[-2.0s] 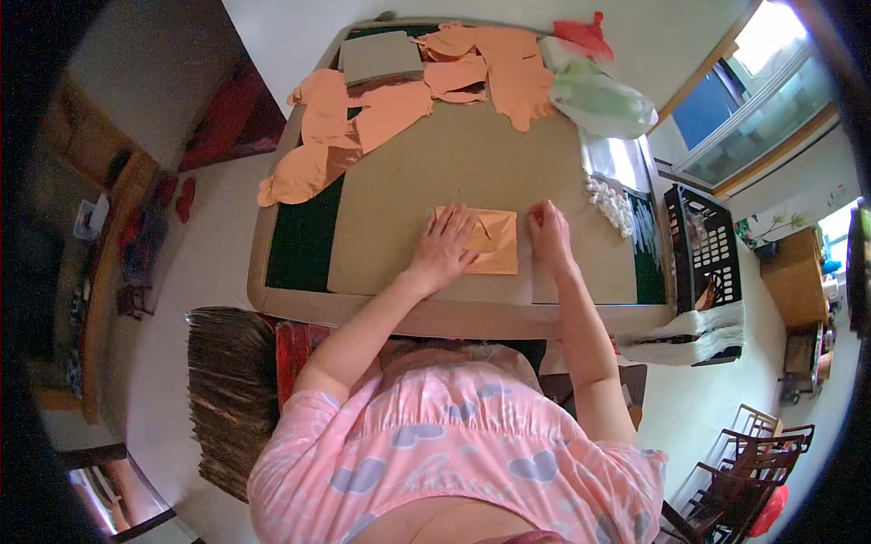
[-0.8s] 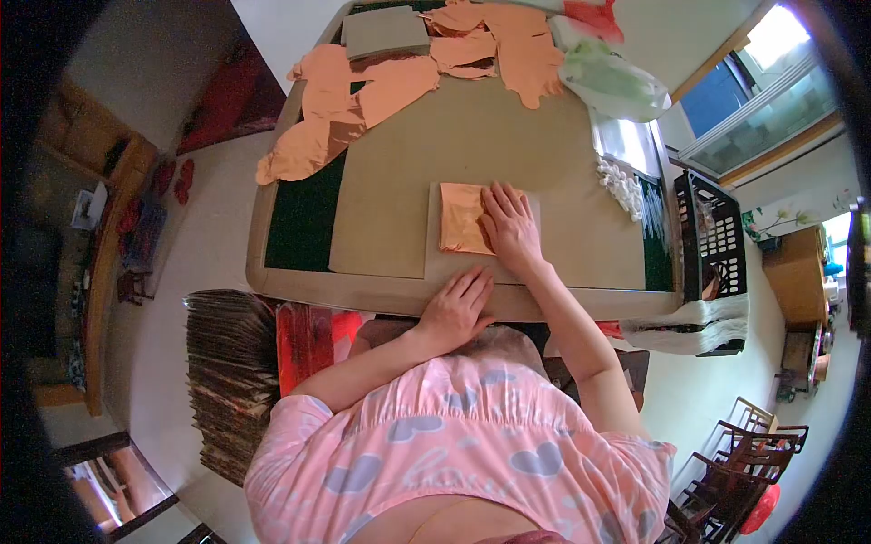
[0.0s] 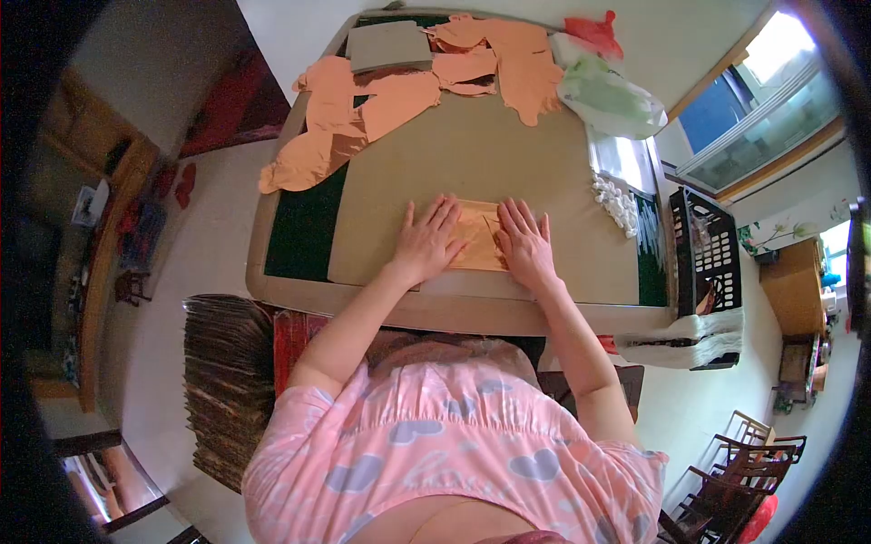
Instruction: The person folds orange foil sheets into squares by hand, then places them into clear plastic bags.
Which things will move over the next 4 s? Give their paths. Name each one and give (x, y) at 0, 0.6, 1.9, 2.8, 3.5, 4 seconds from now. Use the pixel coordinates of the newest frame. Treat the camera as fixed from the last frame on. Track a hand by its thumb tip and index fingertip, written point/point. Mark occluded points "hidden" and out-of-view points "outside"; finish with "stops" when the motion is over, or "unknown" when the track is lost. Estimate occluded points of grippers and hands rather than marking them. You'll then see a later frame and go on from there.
left hand: (461, 241)/(456, 203) (484, 237)/(477, 202) (462, 235)/(442, 189) stops

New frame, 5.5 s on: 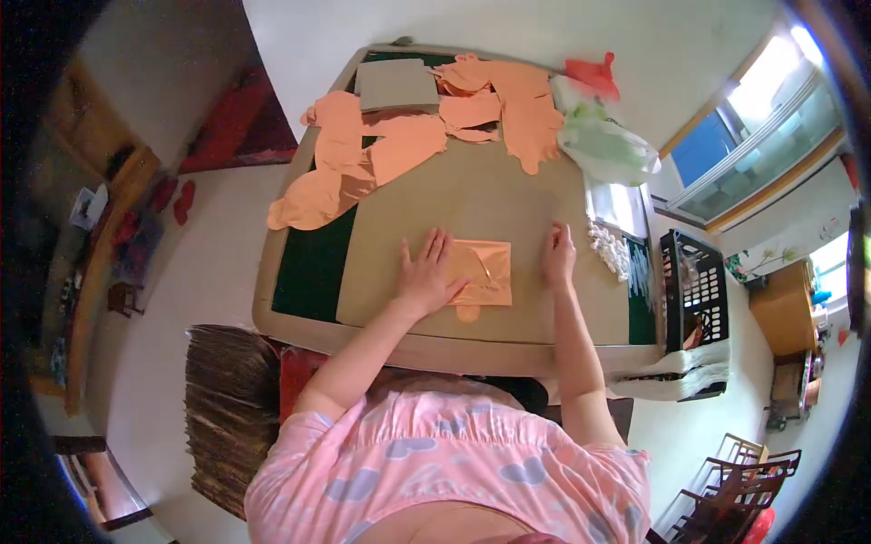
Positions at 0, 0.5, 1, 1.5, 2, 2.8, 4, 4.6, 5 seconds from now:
gray cardboard backing sheet: (504, 218) (486, 270) (486, 263) stops
left hand: (464, 279)/(445, 236) (476, 284)/(458, 242) (433, 256)/(432, 231) (458, 231)/(449, 220) (458, 231)/(449, 224) (457, 231)/(447, 231) (449, 238)/(455, 231) (458, 236)/(453, 231) (459, 242)/(456, 230)
right hand: (550, 233)/(553, 225) (534, 269)/(539, 255) (499, 262)/(499, 240) (506, 256)/(505, 234) (507, 257)/(507, 234) (504, 258)/(505, 234) stops

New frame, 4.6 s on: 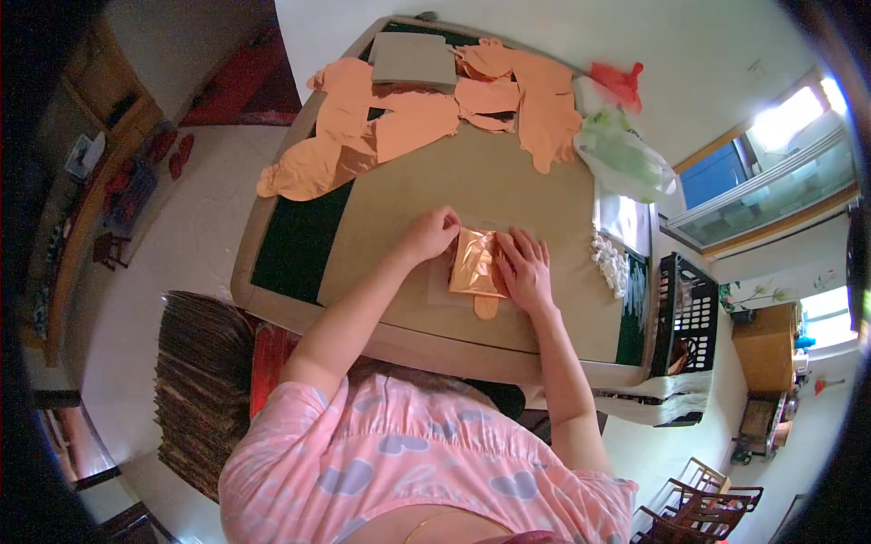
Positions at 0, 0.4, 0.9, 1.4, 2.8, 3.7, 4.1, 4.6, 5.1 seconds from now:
left hand: (457, 228)/(453, 222) (458, 234)/(456, 220) (487, 272)/(483, 234) (485, 275)/(475, 230) (493, 268)/(490, 231) (484, 292)/(491, 249) (489, 296)/(493, 247) (477, 280)/(491, 246) (475, 276)/(490, 247)
right hand: (502, 259)/(504, 235) (500, 259)/(501, 236) (500, 260)/(502, 236) (496, 264)/(503, 236) (497, 266)/(503, 238) (497, 264)/(503, 237) (521, 326)/(517, 303) (511, 330)/(496, 309) (494, 290)/(489, 277)

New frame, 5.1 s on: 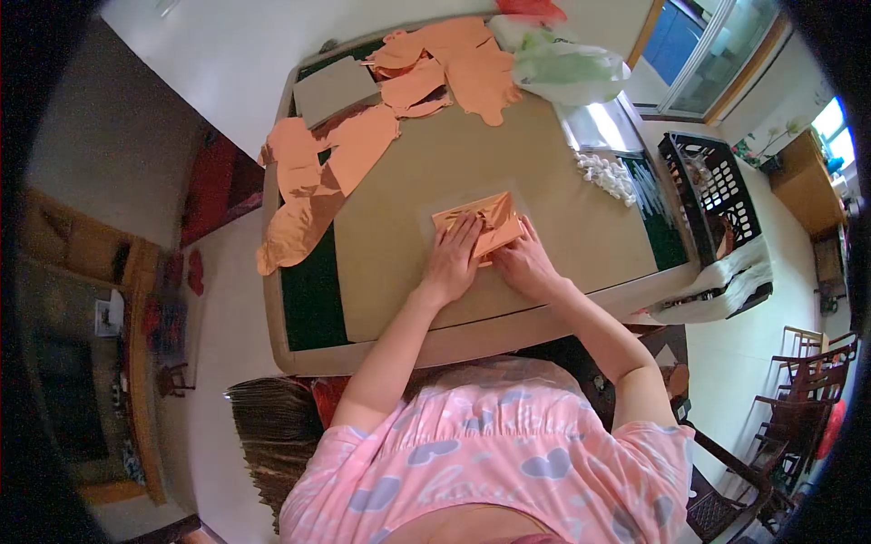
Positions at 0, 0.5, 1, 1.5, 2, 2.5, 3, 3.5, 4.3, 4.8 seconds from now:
clear plastic bag with printed warning: hidden hidden hidden hidden hidden (593, 130) (544, 110) (435, 168) stops
small white ribbon bundle: hidden (629, 202) (485, 263) hidden hidden hidden hidden hidden hidden hidden
right hand: (499, 257)/(489, 247) (630, 203)/(634, 204) (502, 259)/(497, 247) (511, 220)/(503, 198) (494, 232)/(489, 207) (582, 132)/(591, 126) (545, 120)/(537, 115) (479, 182)/(473, 174) (516, 174)/(514, 167) (511, 214)/(514, 203)

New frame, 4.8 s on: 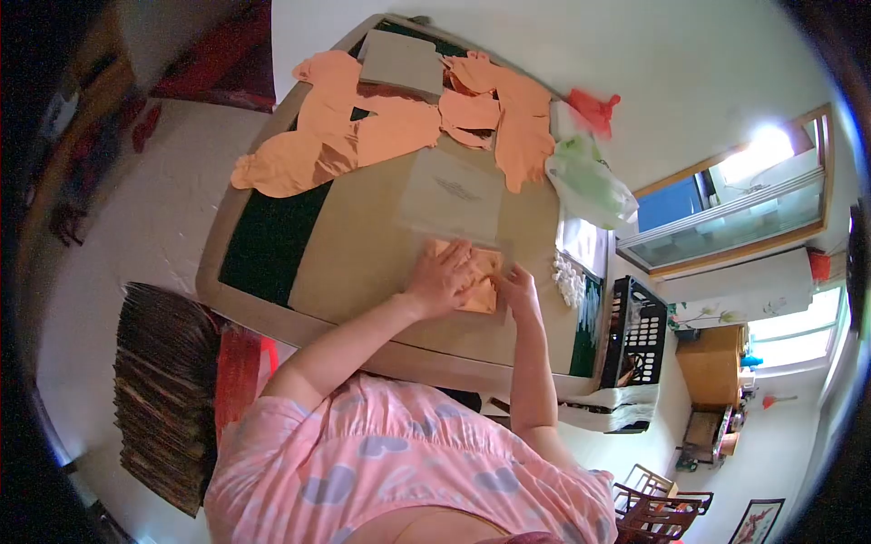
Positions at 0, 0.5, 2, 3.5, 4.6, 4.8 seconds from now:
folded orange foil sheet: (463, 276) (508, 318) (472, 274) (460, 277) (476, 252) (470, 255)
gray cardboard backing sheet: (460, 277) (502, 317) (471, 277) (457, 278) (471, 245) (466, 247)
clear plastic bag with printed warning: (453, 199) (456, 207) (454, 198) (461, 222) (476, 230) (471, 231)
left hand: (470, 287)/(474, 257) (439, 241)/(436, 237) (438, 217)/(440, 207) (453, 253)/(453, 247) (436, 248)/(455, 241) (454, 252)/(451, 234)
right hand: (490, 274)/(494, 265) (538, 321)/(540, 313) (498, 273)/(523, 252) (492, 310)/(513, 270) (479, 293)/(476, 267) (480, 294)/(473, 272)

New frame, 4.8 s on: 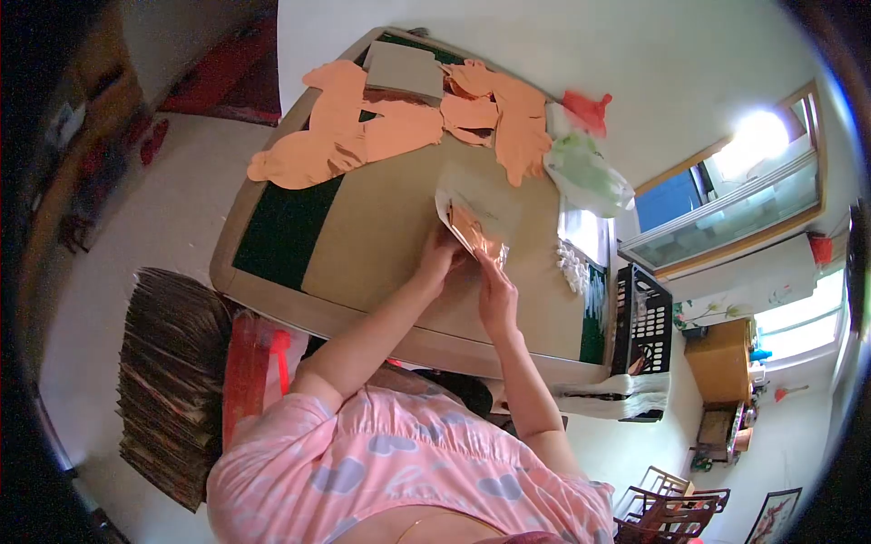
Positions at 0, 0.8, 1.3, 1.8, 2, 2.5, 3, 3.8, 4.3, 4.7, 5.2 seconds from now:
folded orange foil sheet: (476, 234) (477, 231) (470, 250) (470, 250) (470, 250) (470, 250) (470, 250) (459, 250) (460, 247) (469, 260) (489, 260)
gray cardboard backing sheet: (472, 228) (472, 231) (464, 249) (464, 249) (464, 249) (464, 249) (464, 249) (451, 249) (452, 247) (463, 258) (482, 259)
clear plastic bag with printed warning: (476, 214) (473, 232) (463, 253) (463, 253) (463, 253) (463, 253) (463, 253) (451, 253) (452, 251) (463, 261) (481, 261)
thin translucent straw: hidden hidden hidden (602, 301) (553, 299) (507, 299) (502, 271) (497, 269) (500, 267) (507, 277) (523, 282)
thin adhesive liner strip: hidden hidden hidden hidden hidden hidden hidden (441, 297) (442, 297) (469, 292) hidden
left hand: (461, 236)/(457, 221) (460, 266)/(461, 254) (441, 309)/(443, 300) (453, 310)/(461, 291) (453, 307)/(463, 290) (452, 330)/(460, 318) (445, 327)/(451, 314) (484, 309)/(478, 306) (491, 308)/(487, 307) (433, 251)/(433, 259) (220, 202)/(216, 188)
right hand: (487, 273)/(480, 251) (478, 270)/(478, 263) (556, 298)/(554, 296) (596, 317)/(599, 320) (557, 319)/(558, 318) (516, 328)/(520, 327) (487, 303)/(493, 300) (496, 296)/(494, 305) (497, 298)/(495, 303) (510, 307)/(509, 314) (517, 321)/(513, 313)

